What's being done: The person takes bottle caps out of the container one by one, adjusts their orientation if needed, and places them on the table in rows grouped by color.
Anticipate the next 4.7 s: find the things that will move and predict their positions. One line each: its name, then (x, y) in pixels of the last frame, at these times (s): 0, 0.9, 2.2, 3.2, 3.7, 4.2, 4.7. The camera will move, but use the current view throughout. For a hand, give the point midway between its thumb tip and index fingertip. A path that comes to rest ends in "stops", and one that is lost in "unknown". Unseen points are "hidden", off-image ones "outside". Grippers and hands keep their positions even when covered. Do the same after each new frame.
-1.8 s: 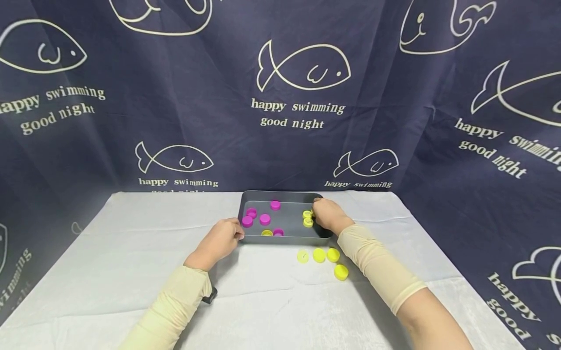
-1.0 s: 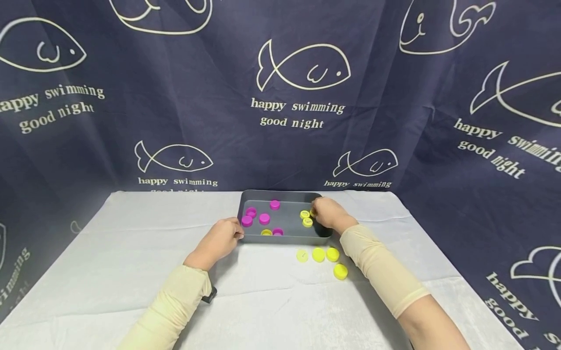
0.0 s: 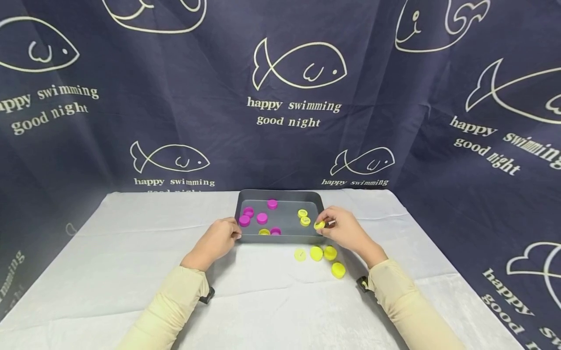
yellow bottle cap: (320, 227) (319, 262) (318, 269) stops
right hand: (324, 229) (326, 264) (326, 273) (326, 266) (318, 235) (315, 220) (311, 218)

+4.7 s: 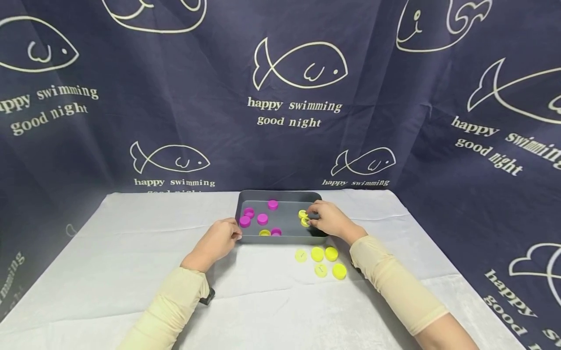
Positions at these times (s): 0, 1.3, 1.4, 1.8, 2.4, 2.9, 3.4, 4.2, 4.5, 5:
yellow bottle cap: (305, 222) (306, 224) (306, 225) (306, 224) (307, 222) (313, 217) (312, 230) (304, 269) stops
right hand: (312, 218) (312, 227) (312, 226) (314, 227) (312, 224) (317, 218) (318, 231) (310, 273) stops

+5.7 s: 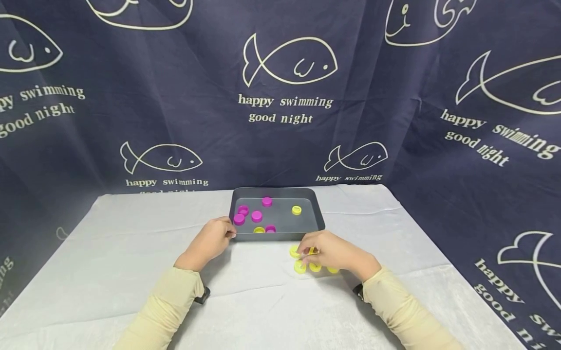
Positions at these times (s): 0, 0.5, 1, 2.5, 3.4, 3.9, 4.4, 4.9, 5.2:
yellow bottle cap: (296, 210) (296, 210) (296, 210) (297, 212) (297, 212) (305, 207) (326, 229) (338, 245) (335, 249)
right hand: (306, 260) (313, 228) (311, 203) (300, 214) (301, 215) (309, 209) (330, 229) (343, 248) (341, 253)

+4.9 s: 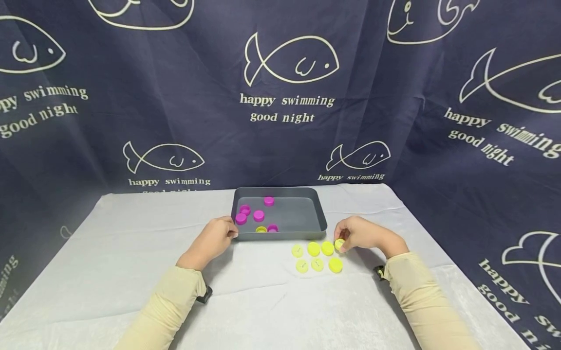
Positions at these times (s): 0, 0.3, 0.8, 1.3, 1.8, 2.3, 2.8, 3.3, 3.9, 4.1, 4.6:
left hand: (240, 235) (240, 235) (240, 235) (240, 236) (242, 236) (242, 236) (243, 235) (260, 225) (265, 232) stops
right hand: (345, 248) (343, 252) (342, 253) (338, 228) (326, 231) stops

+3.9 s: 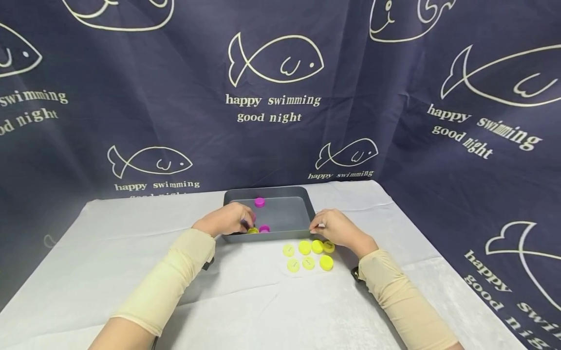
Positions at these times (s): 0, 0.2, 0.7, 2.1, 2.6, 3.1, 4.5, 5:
yellow bottle cap: (253, 230) (253, 231) (256, 229) (262, 227) (273, 243) (276, 255) stops
left hand: (255, 232) (256, 232) (254, 234) (272, 233) (278, 251) (282, 261) (256, 215) (245, 210)

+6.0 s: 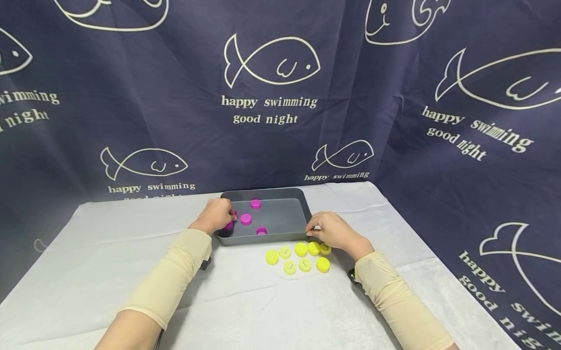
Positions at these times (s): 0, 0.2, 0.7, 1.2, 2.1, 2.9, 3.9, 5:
magenta bottle cap: (233, 216) (233, 216) (232, 215) (231, 208) (239, 233) (247, 264) stops
left hand: (239, 218) (237, 218) (237, 218) (239, 209) (248, 239) (250, 271) (249, 259) (260, 226)

